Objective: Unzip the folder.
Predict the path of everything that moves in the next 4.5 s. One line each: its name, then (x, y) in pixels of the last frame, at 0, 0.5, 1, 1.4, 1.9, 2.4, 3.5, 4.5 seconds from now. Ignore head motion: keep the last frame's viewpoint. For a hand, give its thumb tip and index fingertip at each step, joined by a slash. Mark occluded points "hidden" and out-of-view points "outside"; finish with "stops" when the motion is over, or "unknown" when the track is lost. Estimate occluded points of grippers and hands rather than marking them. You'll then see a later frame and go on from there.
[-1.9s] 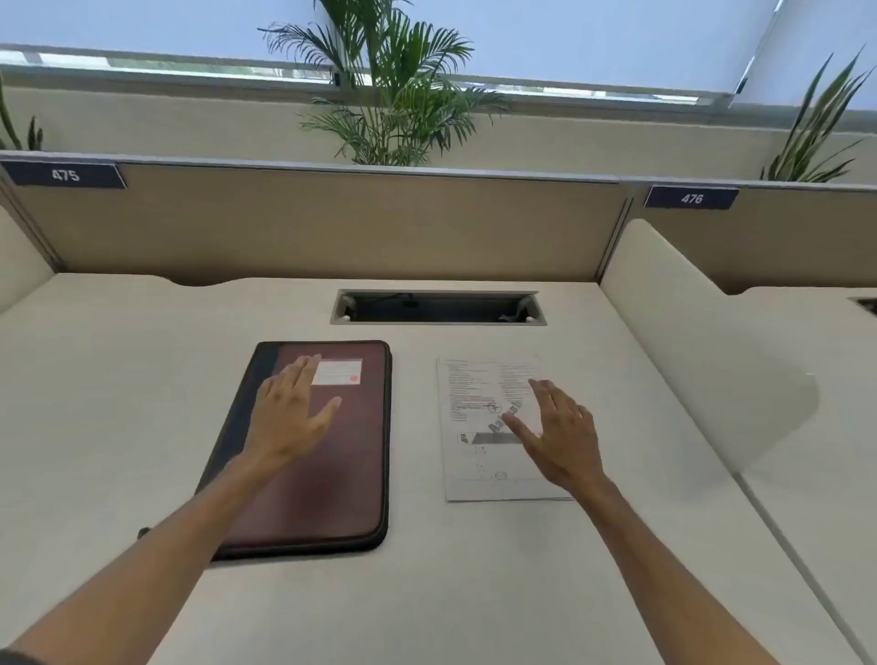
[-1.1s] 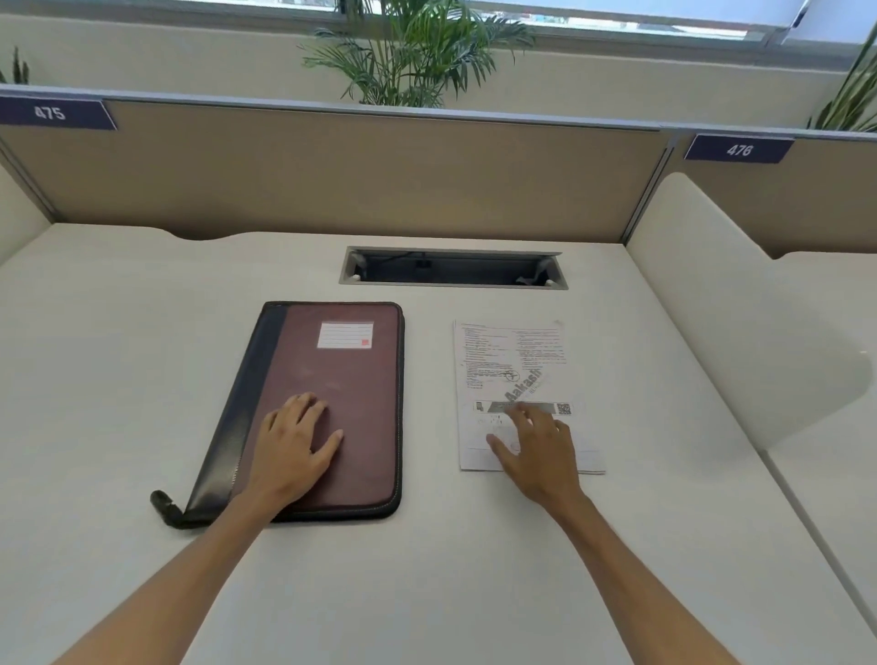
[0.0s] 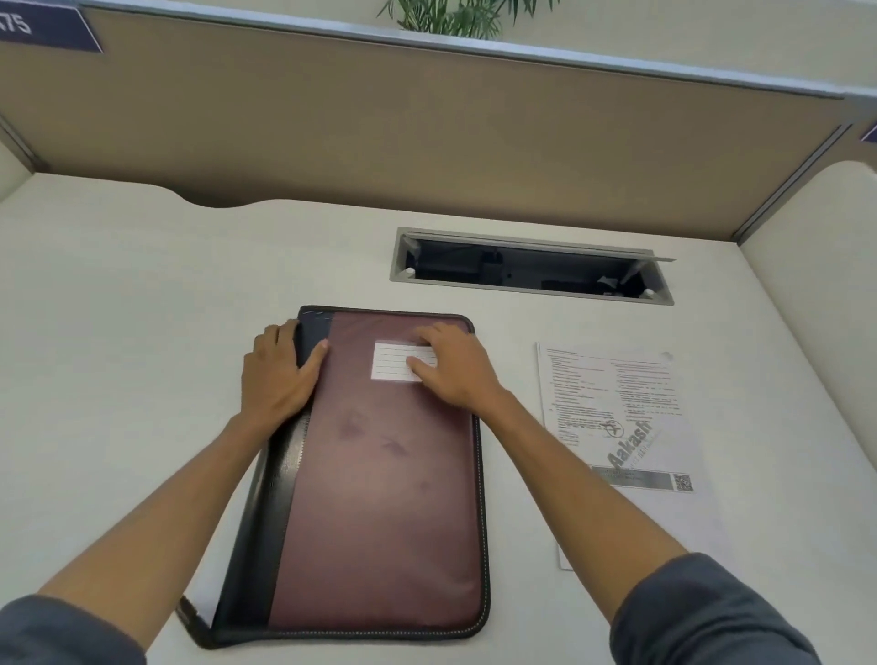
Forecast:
left hand: (323, 343)/(296, 327) (318, 324)/(304, 321) (311, 322)/(302, 300) (306, 315)/(306, 308) (306, 314)/(307, 307) (308, 313)/(312, 307) (353, 313)/(348, 316) (422, 316)/(426, 320)
right hand: (411, 357)/(414, 333) (356, 314)/(345, 304) (335, 299)/(318, 309) (324, 297)/(315, 304) (380, 294)/(380, 305) (386, 294)/(381, 307) (461, 314)/(453, 314) (500, 342)/(494, 346)

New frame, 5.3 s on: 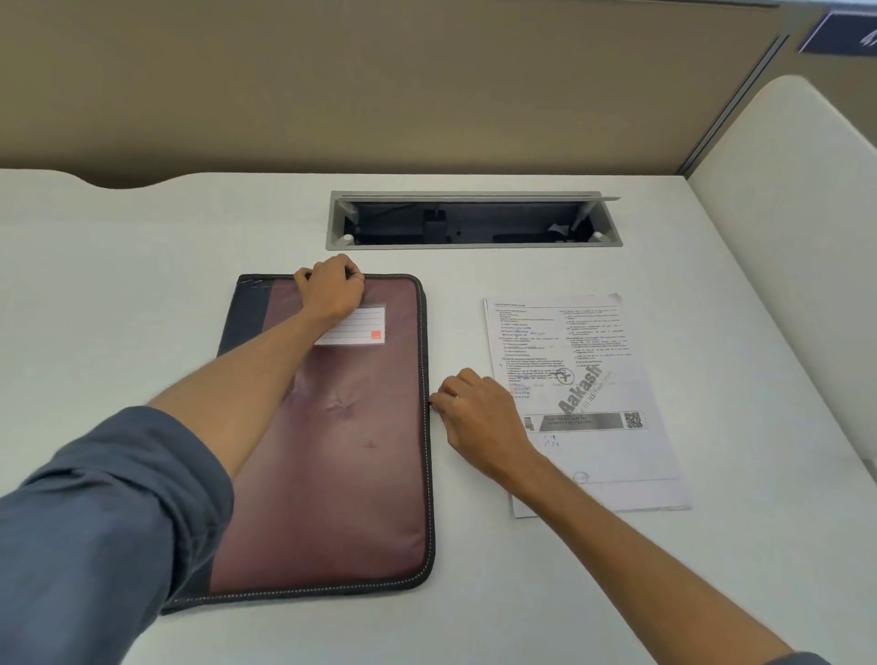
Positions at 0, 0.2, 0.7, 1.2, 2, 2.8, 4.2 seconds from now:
left hand: (346, 275)/(355, 275) (344, 271)/(352, 275) (414, 419)/(429, 409) (415, 421)/(432, 424) (437, 496)/(442, 491) (440, 495)/(445, 488) (291, 453)/(261, 401)
right hand: (449, 409)/(439, 406) (455, 478)/(446, 474) (448, 465)/(442, 467) (469, 544)/(463, 551) (436, 591)/(435, 599) (193, 656)/outside (426, 523)/(446, 494)

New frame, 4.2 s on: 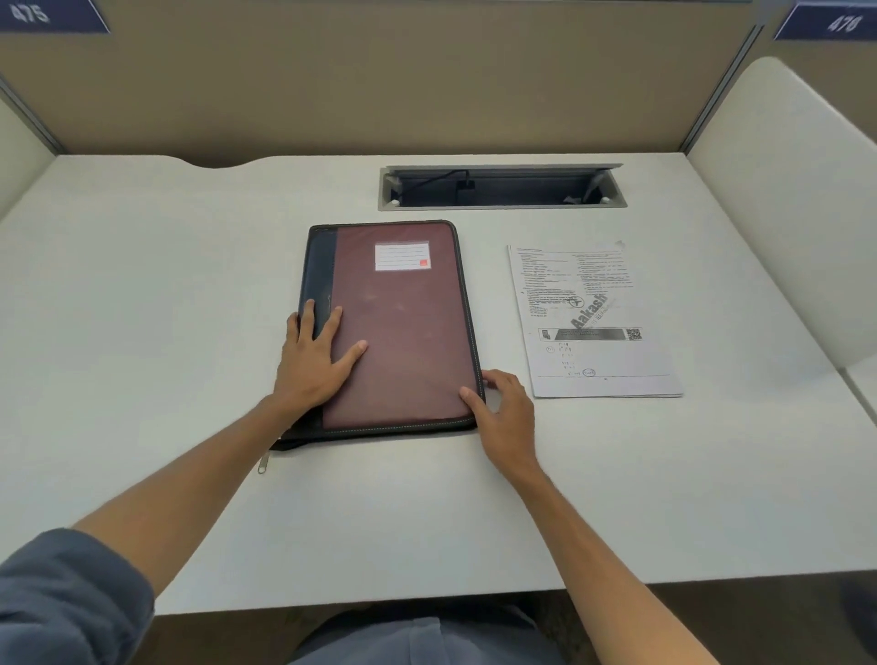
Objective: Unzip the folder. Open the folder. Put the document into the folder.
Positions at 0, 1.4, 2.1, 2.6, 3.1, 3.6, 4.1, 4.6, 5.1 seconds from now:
maroon and black zip folder: (384, 326) (344, 352) (309, 366) (317, 359) (316, 358) (308, 362) stops
left hand: (361, 341)/(337, 307) (244, 216)/(269, 185) (123, 300)/(90, 277) (157, 359)/(104, 354) (180, 378)/(133, 377) (350, 359)/(337, 336) (498, 364)/(494, 346) (550, 382)/(533, 358) (549, 382)/(531, 358)
right hand: (465, 389)/(480, 375) (345, 376)/(358, 332) (394, 437)/(402, 398) (392, 437)/(400, 397) (442, 400)/(444, 377) (584, 371)/(587, 353) (658, 349)/(679, 342) (643, 359)/(675, 366) (643, 356)/(667, 342)

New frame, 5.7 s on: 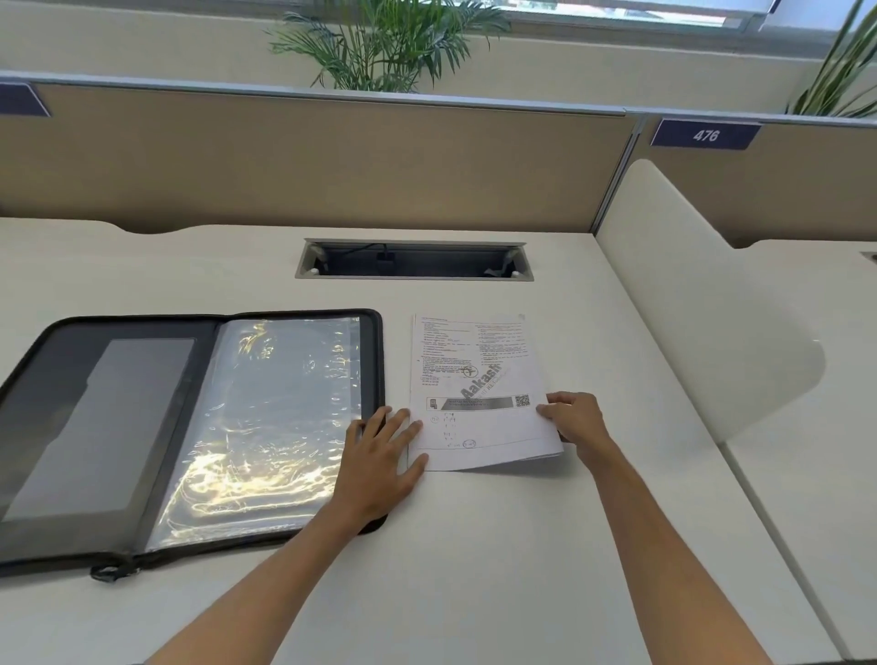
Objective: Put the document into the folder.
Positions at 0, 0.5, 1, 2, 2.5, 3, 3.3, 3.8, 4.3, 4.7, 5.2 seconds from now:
printed paper document: (480, 388) (472, 370) (428, 342) (371, 312) (381, 293) (368, 249) (362, 226) (336, 192) (310, 221) (306, 234) (299, 242)
left hand: (423, 456)/(416, 424) (418, 366)/(416, 361) (372, 341)/(383, 330) (261, 323)/(263, 320) (263, 337)/(265, 340) (264, 300)/(271, 317) (274, 309)/(281, 316) (294, 310)/(299, 316) (292, 312)/(297, 318) (292, 308)/(297, 314) (242, 312)/(248, 316)
right hand: (540, 412)/(537, 404) (537, 408)/(532, 396) (494, 370)/(485, 362) (403, 311)/(401, 304) (411, 291)/(411, 284) (393, 253)/(393, 246) (387, 233)/(387, 227) (352, 212)/(352, 206) (329, 233)/(331, 230) (333, 241)/(333, 235) (329, 245)/(327, 242)

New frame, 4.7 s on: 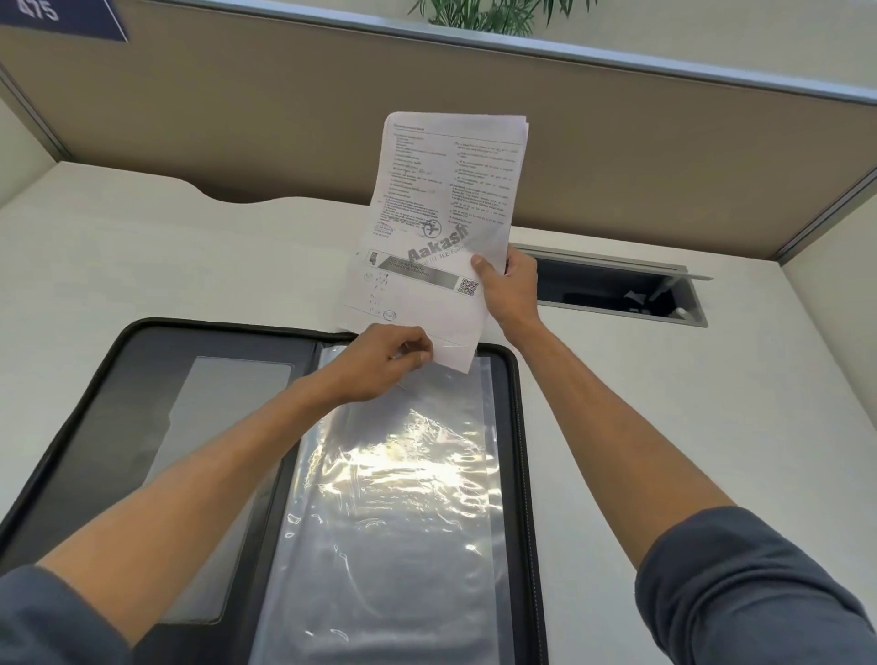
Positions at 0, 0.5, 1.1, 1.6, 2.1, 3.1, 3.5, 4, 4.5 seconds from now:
printed paper document: (436, 239) (423, 248) (422, 246) (408, 248) (403, 252) (412, 236) (417, 231) (405, 240) (405, 240)
left hand: (425, 355)/(429, 361) (355, 344)/(363, 351) (360, 339)/(363, 346) (351, 342)/(356, 349) (360, 344)/(362, 352) (352, 336)/(351, 342) (349, 329)/(350, 337) (346, 333)/(348, 341) (333, 344)/(347, 349)
right hand: (477, 259)/(476, 248) (470, 264)/(465, 256) (471, 259)/(464, 251) (460, 260)/(451, 253) (455, 253)/(445, 251) (456, 247)/(452, 238) (467, 250)/(462, 238) (455, 255)/(450, 247) (453, 254)/(448, 245)

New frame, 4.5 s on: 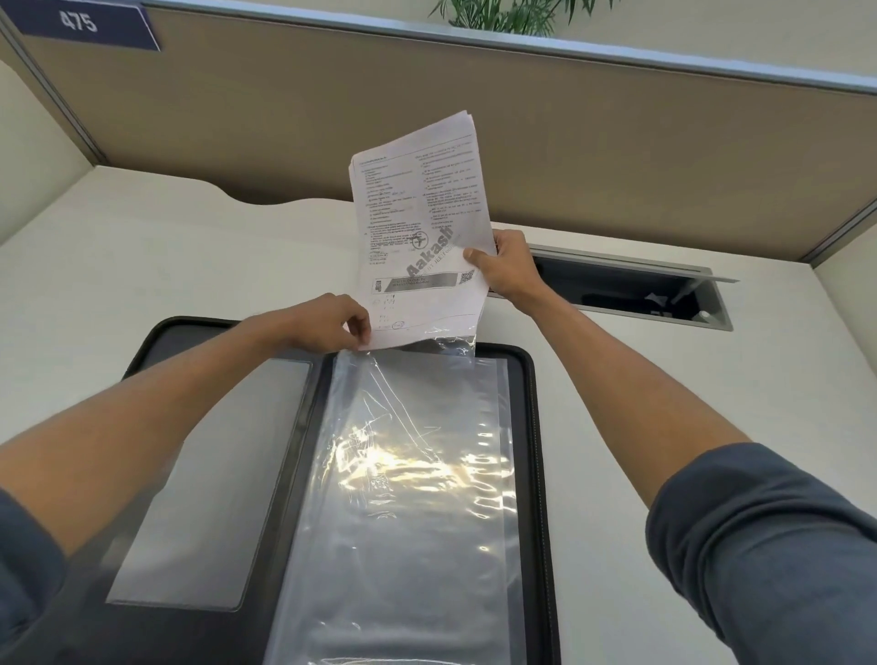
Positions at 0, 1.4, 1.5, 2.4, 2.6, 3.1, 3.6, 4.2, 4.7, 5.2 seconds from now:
printed paper document: (422, 241) (423, 293) (422, 302) (418, 364) (416, 373) (418, 377) (415, 374) (413, 398) (405, 432) (401, 458)
left hand: (351, 343)/(364, 348) (399, 340)/(399, 349) (398, 343)/(399, 346) (361, 298)/(360, 291) (367, 285)/(360, 275) (367, 283)/(373, 268) (373, 271)/(378, 264) (367, 291)/(368, 284) (352, 315)/(358, 311) (347, 334)/(358, 333)
right hand: (470, 255)/(465, 246) (466, 294)/(463, 285) (467, 304)/(464, 293) (488, 322)/(488, 311) (487, 330)/(487, 320) (496, 304)/(506, 281) (503, 279)/(491, 270) (491, 290)/(485, 290) (484, 315)/(480, 314) (489, 336)/(483, 333)

